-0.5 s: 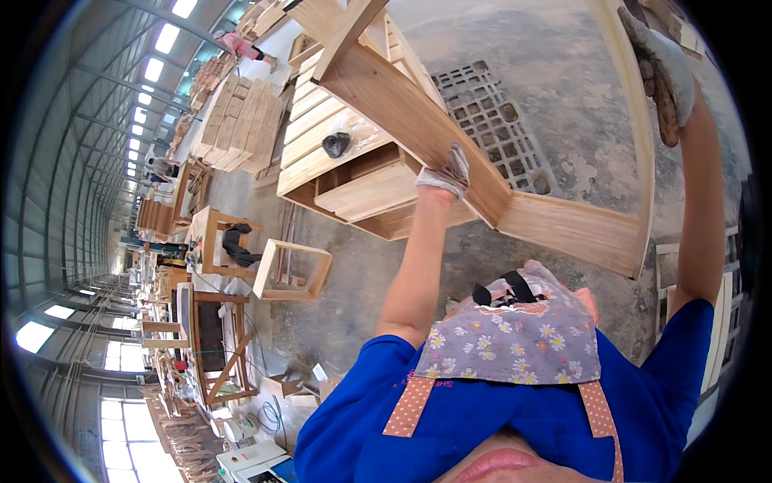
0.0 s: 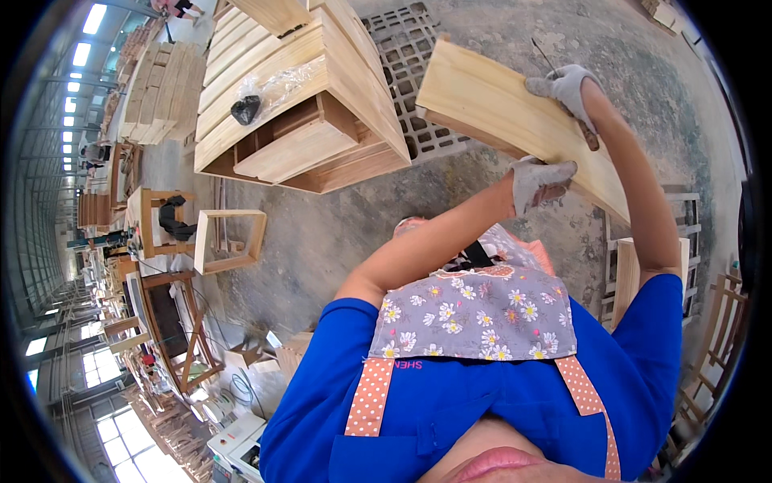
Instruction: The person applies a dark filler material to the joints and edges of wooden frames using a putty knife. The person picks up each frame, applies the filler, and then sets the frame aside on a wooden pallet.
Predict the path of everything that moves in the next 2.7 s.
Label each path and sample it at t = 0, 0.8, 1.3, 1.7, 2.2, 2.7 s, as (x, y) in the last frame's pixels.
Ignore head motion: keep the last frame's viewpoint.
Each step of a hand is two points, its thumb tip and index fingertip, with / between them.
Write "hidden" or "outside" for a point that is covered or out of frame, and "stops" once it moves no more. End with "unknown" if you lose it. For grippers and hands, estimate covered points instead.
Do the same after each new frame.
light wooden drawer frame: (519, 127) (503, 144) (473, 159) (462, 155) (429, 137) (394, 141)
putty knife with dark filler: (569, 97) (606, 135) (615, 310) (614, 304) (597, 343) (590, 346)
left hand: (568, 170)/(570, 161) (530, 163)/(533, 166) (476, 158)/(477, 158) (460, 146)/(462, 148) (419, 123)/(420, 129) (390, 130)/(365, 135)
right hand: (529, 85)/(547, 93) (590, 109)/(590, 122) (621, 282)/(615, 283) (616, 278)/(609, 278) (610, 309)/(600, 314) (591, 316)/(583, 325)

